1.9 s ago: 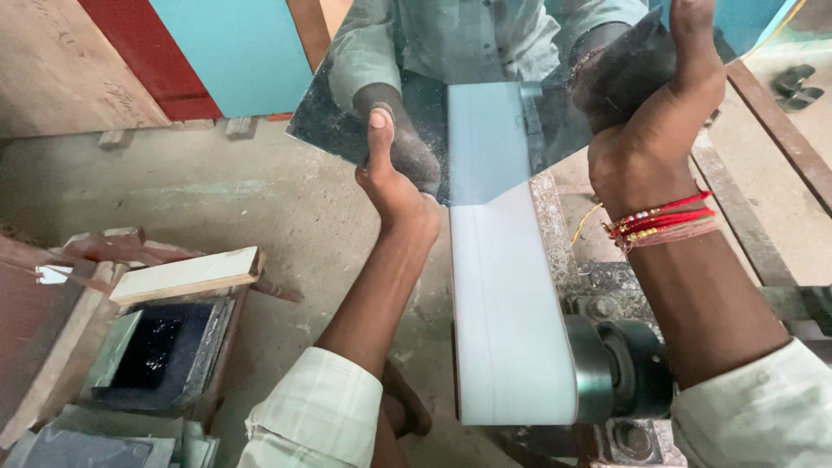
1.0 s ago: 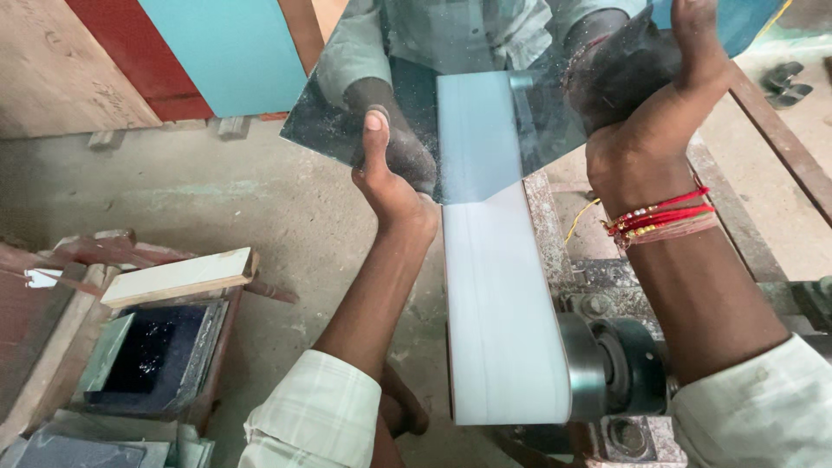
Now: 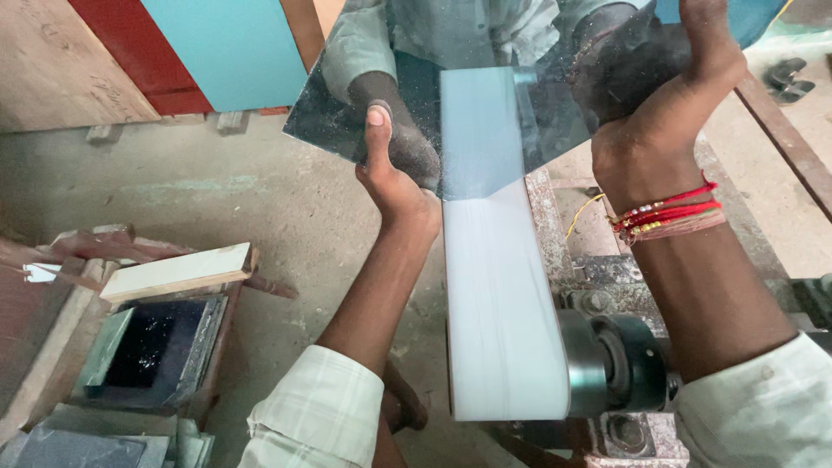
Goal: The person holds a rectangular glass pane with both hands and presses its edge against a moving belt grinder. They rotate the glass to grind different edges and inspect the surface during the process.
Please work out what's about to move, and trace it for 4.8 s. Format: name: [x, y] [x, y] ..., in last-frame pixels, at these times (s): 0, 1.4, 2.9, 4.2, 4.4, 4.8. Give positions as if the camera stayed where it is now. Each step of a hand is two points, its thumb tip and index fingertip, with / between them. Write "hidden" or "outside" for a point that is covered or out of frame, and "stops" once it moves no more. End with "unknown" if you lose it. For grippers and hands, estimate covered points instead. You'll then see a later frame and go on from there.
left hand: [374, 118]/[392, 108] [381, 111]/[398, 102] [384, 111]/[390, 99] [390, 107]/[401, 100] stops
right hand: [704, 2]/outside [718, 7]/[673, 11] [719, 23]/[682, 2] [721, 18]/[668, 39] [724, 20]/[665, 62] [728, 6]/[674, 21]

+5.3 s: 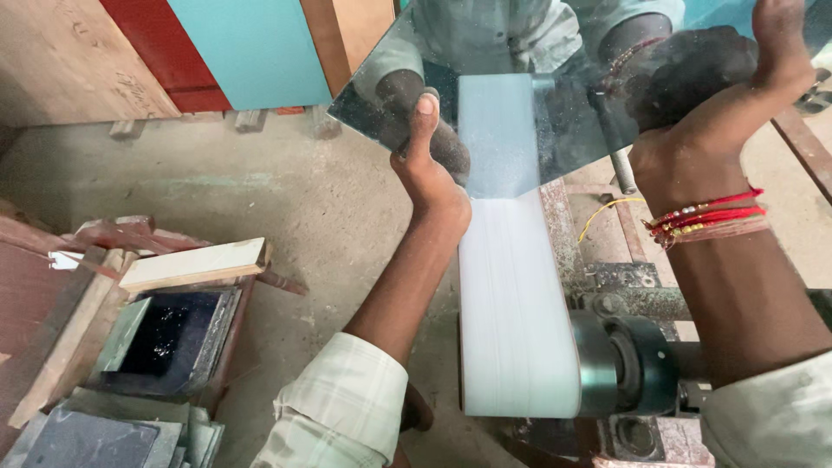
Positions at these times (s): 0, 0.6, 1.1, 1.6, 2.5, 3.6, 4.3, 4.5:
reflective glass pane: [571, 61] [564, 61] [564, 63] [563, 62] [555, 68] [561, 67] [552, 67] [553, 69]
left hand: [427, 103]/[438, 96] [417, 110]/[425, 100] [418, 111]/[428, 101] [415, 110]/[425, 98] [417, 108]/[428, 94] [422, 112]/[432, 100] [413, 116]/[425, 106] [412, 119]/[422, 106]
right hand: [777, 24]/[715, 19] [772, 12]/[709, 33] [769, 26]/[710, 19] [769, 10]/[711, 17] [737, 37]/outside [750, 35]/outside [735, 37]/[684, 2] [740, 41]/outside

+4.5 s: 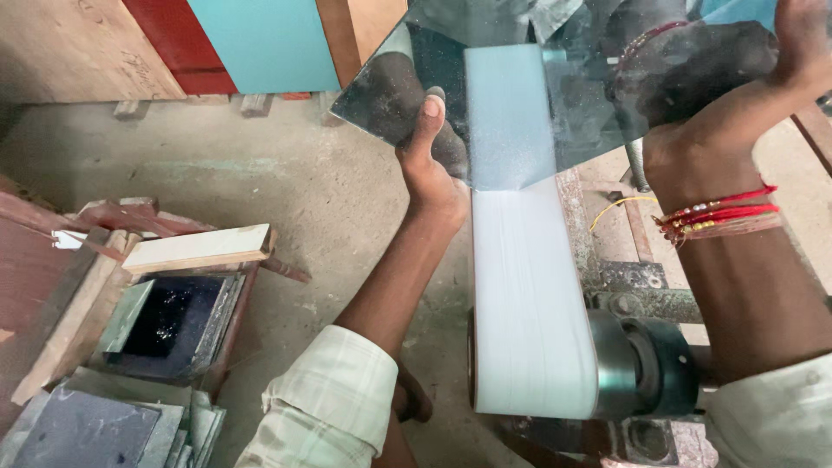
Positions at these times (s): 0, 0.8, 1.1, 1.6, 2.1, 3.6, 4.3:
left hand: [431, 105]/[441, 92] [435, 114]/[446, 96] [436, 117]/[452, 95] [438, 110]/[444, 95] [444, 93]/[452, 84] [452, 90]/[460, 93] [453, 83]/[456, 91]
right hand: [792, 29]/outside [809, 47]/[736, 14] [810, 54]/outside [811, 44]/outside [812, 23]/outside [807, 9]/[734, 54] [807, 12]/[729, 32]

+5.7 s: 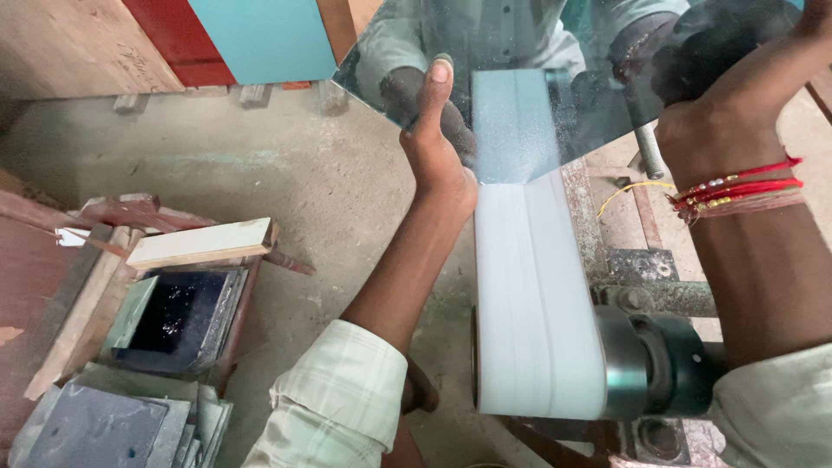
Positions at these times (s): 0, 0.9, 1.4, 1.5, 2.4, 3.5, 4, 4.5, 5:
left hand: [444, 79]/[447, 72] [425, 89]/[433, 80] [434, 91]/[439, 78] stops
right hand: [826, 1]/outside [826, 1]/outside outside outside outside [810, 2]/[756, 0] outside/[748, 15] outside/[749, 10] outside/[748, 3]

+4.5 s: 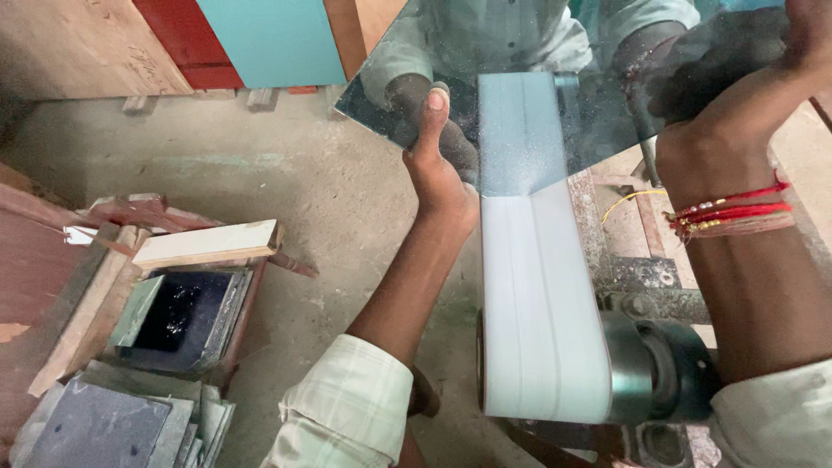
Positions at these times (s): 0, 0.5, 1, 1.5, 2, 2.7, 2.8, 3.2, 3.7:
reflective glass pane: [582, 53] [581, 54] [580, 56] [590, 55] [594, 46] [566, 33] [562, 32] [577, 46] [595, 50]
left hand: [434, 98]/[448, 89] [435, 101]/[443, 91] [434, 102]/[446, 92] [448, 99]/[453, 90] [436, 101]/[447, 92] [419, 110]/[436, 99] [413, 107]/[432, 97] [421, 94]/[433, 88] [448, 86]/[458, 83]
right hand: outside/[753, 22] [821, 1]/[752, 15] [819, 4]/outside [826, 9]/[756, 39] outside/[770, 28] outside/[767, 9] outside/[763, 12] outside/[751, 43] outside/[768, 32]

